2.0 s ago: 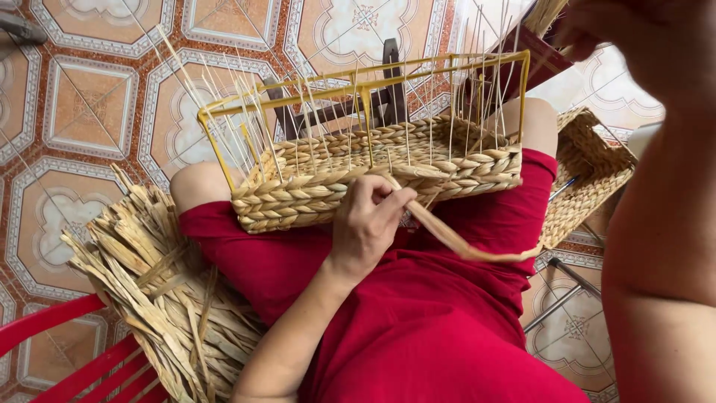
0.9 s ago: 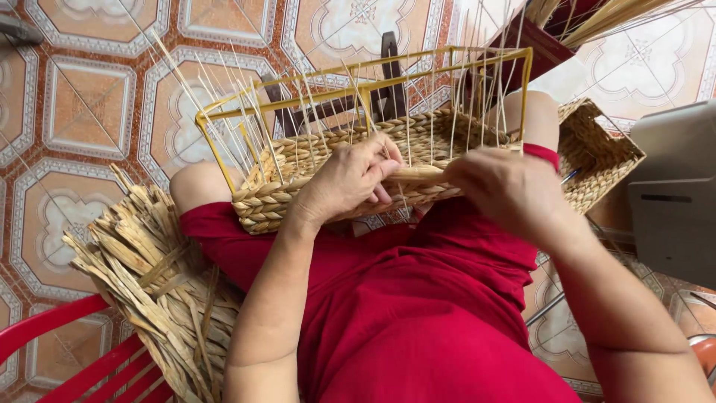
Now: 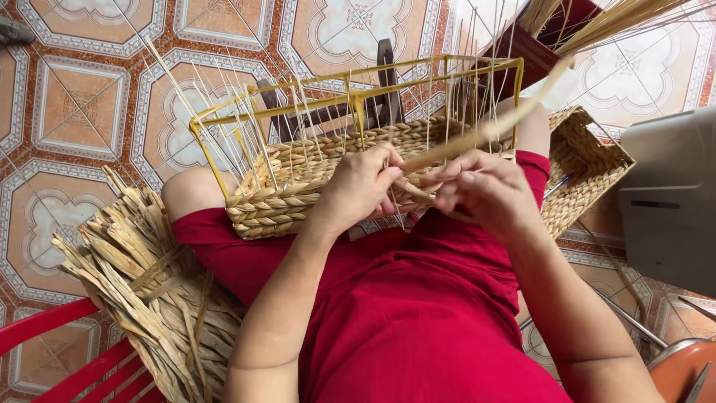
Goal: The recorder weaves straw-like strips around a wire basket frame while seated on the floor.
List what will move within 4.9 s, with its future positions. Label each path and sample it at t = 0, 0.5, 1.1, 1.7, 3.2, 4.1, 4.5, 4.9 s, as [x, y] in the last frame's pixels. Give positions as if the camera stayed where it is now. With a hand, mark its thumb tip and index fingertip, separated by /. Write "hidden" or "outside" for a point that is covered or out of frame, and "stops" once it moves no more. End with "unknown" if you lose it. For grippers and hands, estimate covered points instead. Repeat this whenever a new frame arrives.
yellow wire basket frame, partly woven: [360, 157] [359, 157] [357, 165] [355, 161] [350, 160] [349, 155] [347, 165] [346, 162]
dried straw weaving strip: [487, 130] [449, 175] [440, 182] [450, 201] [497, 101] [485, 165] [465, 171] [445, 173]
left hand: [399, 167]/[399, 165] [394, 162]/[406, 160] [419, 175]/[417, 173] [415, 169]/[418, 167] [420, 157]/[420, 160] [411, 151]/[410, 136] [453, 174]/[453, 171] [439, 146]/[437, 148]
right hand: [456, 169]/[444, 153] [482, 185]/[499, 179] [467, 151]/[450, 132] [454, 172]/[457, 151] [477, 127]/[468, 129] [512, 172]/[524, 151] [483, 168]/[478, 151] [456, 162]/[459, 158]

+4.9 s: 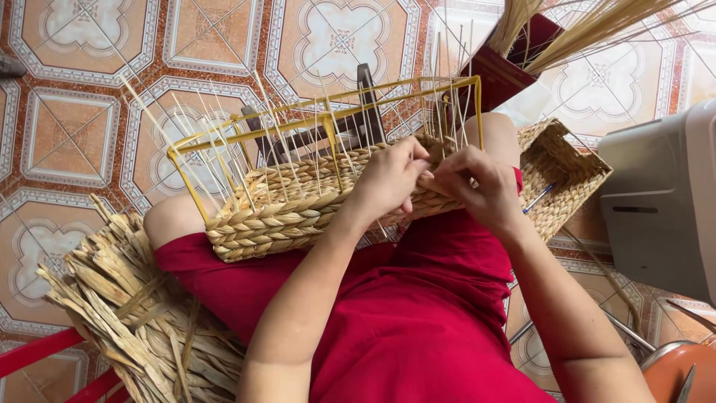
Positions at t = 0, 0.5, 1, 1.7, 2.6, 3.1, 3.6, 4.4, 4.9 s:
yellow wire basket frame, partly woven: [333, 174] [334, 168] [352, 173] [339, 171] [339, 171] [339, 171] [335, 165] stops
dried straw weaving strip: [431, 182] [441, 176] [470, 186] [469, 187] [469, 187] [469, 187] [454, 185] [438, 191] [441, 174]
long dried straw strip: hidden hidden hidden [51, 298] [408, 238] [635, 232] [452, 163] [467, 171] [497, 84]
left hand: [425, 156]/[424, 158] [439, 155]/[443, 155] [172, 245]/[178, 233] [87, 315]/[90, 302] [126, 313]/[120, 309] [389, 195]/[392, 182] [425, 170]/[420, 164] [429, 166]/[424, 157] [435, 165]/[427, 164]
right hand: [442, 172]/[445, 168] [461, 169]/[468, 161] [495, 167]/[491, 162] [515, 164]/[509, 158] [575, 149]/[567, 146] [602, 167]/[603, 154] [451, 160]/[452, 151] [467, 199]/[477, 188] [462, 165]/[452, 159]

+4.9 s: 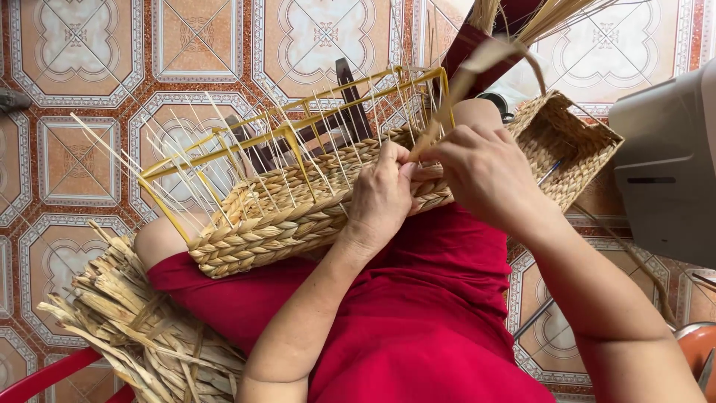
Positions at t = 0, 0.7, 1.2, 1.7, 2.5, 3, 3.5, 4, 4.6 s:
dried straw weaving strip: [425, 172] [466, 201] [464, 198] [442, 176] [463, 176] [464, 182] [468, 170] stops
long dried straw strip: [470, 73] [506, 119] [464, 160] [451, 172] [520, 91] [464, 159] [483, 160] [419, 51] [440, 88]
left hand: [416, 164]/[409, 163] [420, 161]/[422, 163] [407, 157]/[403, 151] [428, 172]/[433, 158] [422, 157]/[424, 153] [433, 143]/[444, 135] [448, 168]/[443, 132] [444, 152]/[432, 155] [446, 145]/[445, 148]
right hand: [441, 163]/[430, 159] [472, 160]/[461, 158] [482, 160]/[496, 147] [450, 178]/[447, 166] [505, 111]/[501, 115] [479, 157]/[480, 147] [495, 178]/[501, 170] [459, 137]/[449, 124] [489, 109]/[483, 109]

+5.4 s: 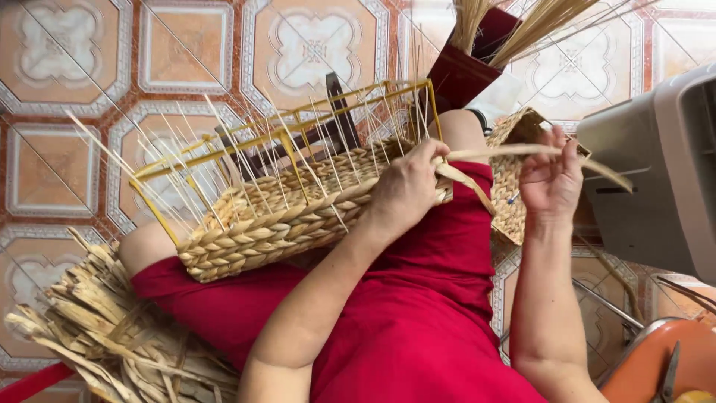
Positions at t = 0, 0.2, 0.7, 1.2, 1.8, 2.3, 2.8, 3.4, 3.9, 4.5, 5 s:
yellow wire basket frame, partly woven: [295, 186] [300, 179] [305, 179] [294, 168] [355, 198] [310, 238] [322, 238] [301, 263] [308, 247] [317, 238] [323, 242]
dried straw weaving strip: [468, 182] [462, 174] hidden hidden [344, 240] [346, 282] [318, 266] [324, 296] [353, 234] [345, 286] [441, 249]
long dried straw strip: [526, 149] [502, 140] [519, 124] [520, 159] [339, 346] outside outside [329, 381] outside outside [443, 329]
left hand: [434, 163]/[443, 155] [437, 152]/[449, 144] [456, 137]/[445, 130] [409, 117]/[394, 106] [237, 266]/[230, 257] [250, 297]/[239, 294] [253, 308]/[244, 304] [262, 299]/[256, 292] [267, 300]/[261, 294] [255, 301]/[259, 295] [282, 304]/[271, 303]
right hand: [559, 143]/[548, 139] [493, 180]/[484, 177] [460, 142]/[458, 125] [501, 143]/[485, 127] [463, 221]/[457, 171] [429, 256]/[431, 249] [299, 283]/[284, 272] [346, 281]/[330, 283] [367, 309]/[369, 280] [370, 293]/[362, 277] [340, 275]/[316, 253]

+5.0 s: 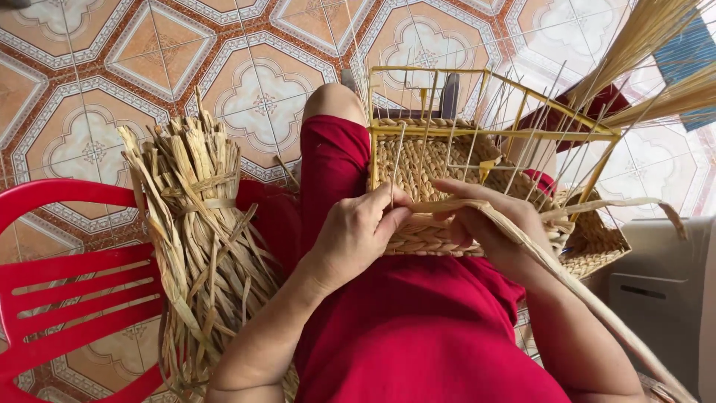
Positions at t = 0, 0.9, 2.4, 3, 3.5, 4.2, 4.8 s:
dried straw weaving strip: [593, 205] [462, 248] [513, 202] [462, 218] [458, 225] [445, 231] [469, 234]
long dried straw strip: [559, 274] [462, 217] [484, 276] [478, 272] [516, 292] [520, 128] [562, 152]
left hand: [408, 211]/[403, 204] [412, 204]/[415, 202] [435, 204]/[431, 200] [431, 197]/[432, 198] [443, 226]/[448, 191] [445, 209]/[440, 205] [457, 210]/[460, 204]
right hand: [458, 212]/[441, 188] [487, 226]/[495, 218] [507, 223]/[487, 210] [497, 230]/[501, 215] [495, 249]/[480, 239] [482, 237]/[474, 227] [501, 259]/[496, 238]

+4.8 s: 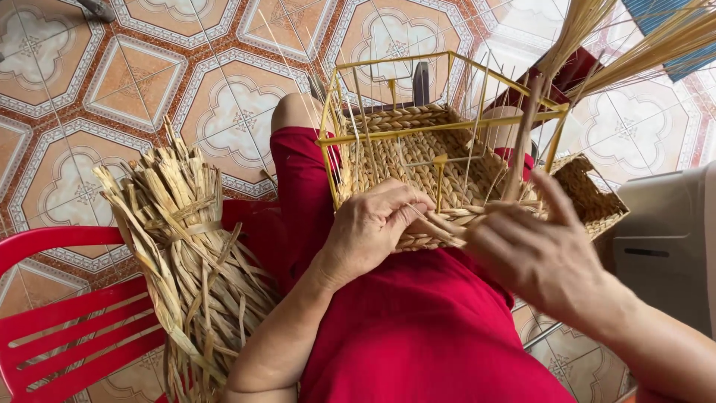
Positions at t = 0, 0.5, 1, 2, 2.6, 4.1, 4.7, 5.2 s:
dried straw weaving strip: [442, 229] [440, 230] [390, 255] [369, 208] [496, 195] [496, 208] [457, 215] [474, 255]
long dried straw strip: [524, 134] [530, 216] [529, 205] [484, 274] [478, 268] [467, 260] [597, 236] [586, 210]
left hand: [424, 209]/[427, 202] [417, 217]/[410, 182] [437, 221]/[428, 220] [432, 202]/[432, 197] [361, 239]/[335, 208] [390, 246]/[399, 198] [447, 194]/[445, 198] [452, 187]/[449, 190]
right hand: [477, 250]/[471, 229] [479, 255]/[484, 238] [490, 244]/[503, 224] [488, 190]/[481, 185] [544, 222]/[533, 216] [539, 258]/[503, 263] [497, 206]/[486, 183] [488, 234]/[484, 211]

